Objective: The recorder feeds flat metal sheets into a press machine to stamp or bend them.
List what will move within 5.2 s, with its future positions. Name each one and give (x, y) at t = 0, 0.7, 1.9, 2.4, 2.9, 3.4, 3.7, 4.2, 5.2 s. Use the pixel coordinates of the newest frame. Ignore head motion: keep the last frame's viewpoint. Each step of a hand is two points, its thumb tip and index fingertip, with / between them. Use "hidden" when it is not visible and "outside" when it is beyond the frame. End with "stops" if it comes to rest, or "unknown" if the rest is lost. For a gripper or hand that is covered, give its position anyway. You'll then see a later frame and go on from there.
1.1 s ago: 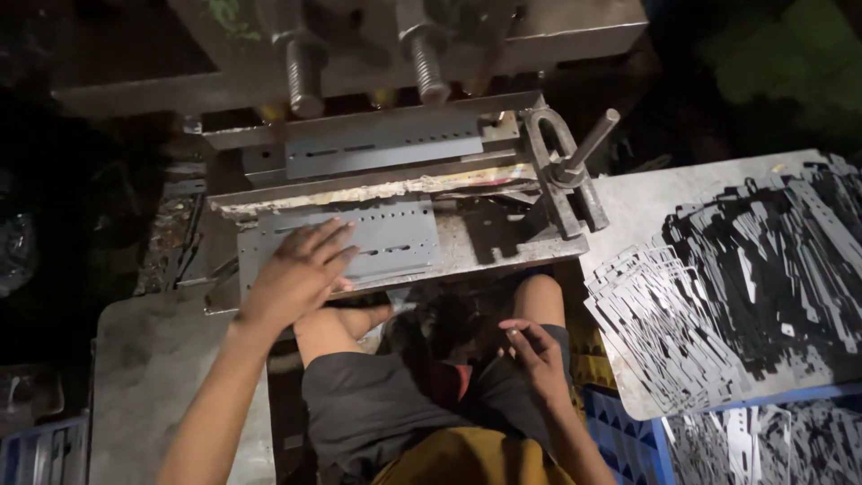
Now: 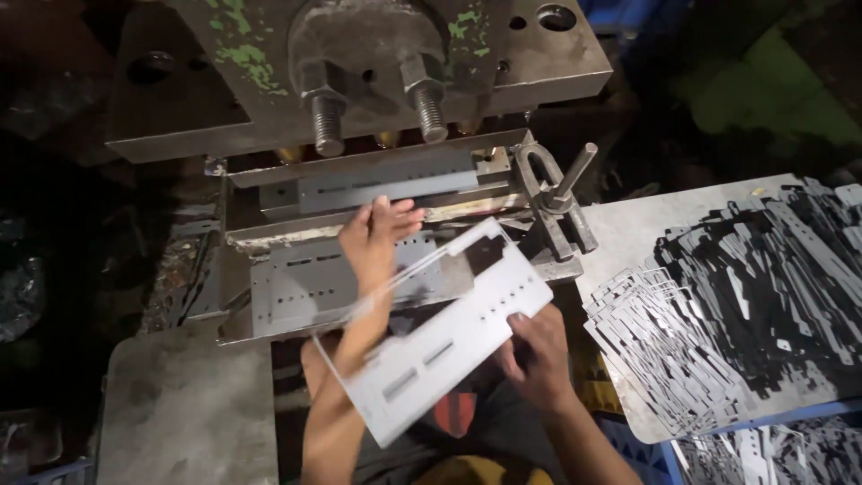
grey perforated metal sheet: (434, 331) (493, 368) (391, 182) (391, 182) (391, 182) (545, 334) (665, 339) hidden hidden
grey perforated metal sheet: (388, 185) (390, 180) (462, 352) (468, 354) (335, 294) (393, 182) stops
grey perforated metal sheet: (350, 276) (350, 276) (350, 276) (350, 276) (350, 276) (350, 276) (350, 276) (327, 278) (368, 273)
left hand: (376, 209)/(386, 205) (439, 338)/(466, 304) (395, 205)/(418, 221) (415, 340)/(437, 306) (297, 339)/(290, 308) (382, 223)/(382, 217) (372, 312)/(376, 270) (322, 306)/(331, 278) (382, 313)/(395, 260)
right hand: (519, 316)/(509, 355) (509, 289)/(497, 301) (538, 346)/(523, 365) (503, 289)/(500, 301) (447, 184)/(428, 191) (651, 352)/(641, 369) (667, 395)/(651, 392) (463, 234)/(451, 230) (658, 376)/(637, 377)

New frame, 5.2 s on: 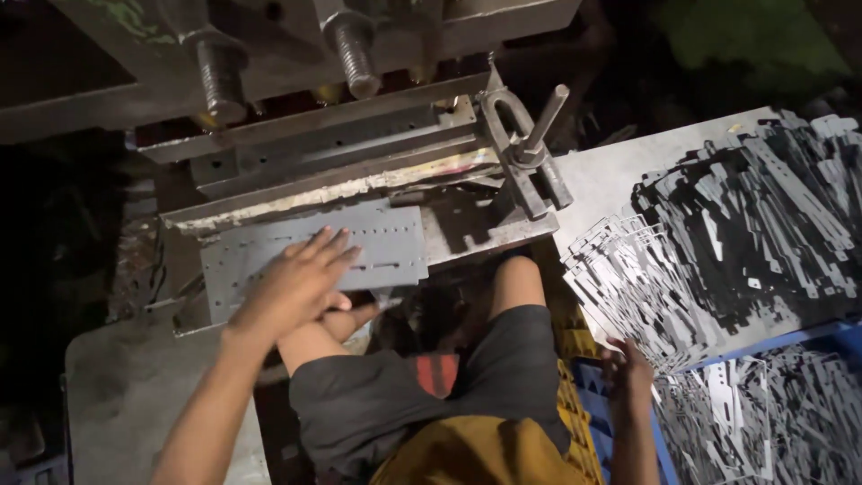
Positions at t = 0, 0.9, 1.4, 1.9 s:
grey perforated metal sheet: (323, 259) (321, 163) (339, 145) (339, 145)
left hand: (344, 299)/(354, 242) (319, 186)/(322, 190) (356, 289)/(338, 230) (286, 274)/(303, 242)
right hand: (630, 339)/(609, 341) (532, 295)/(523, 294) (539, 300)/(530, 300) (495, 302)/(486, 303)

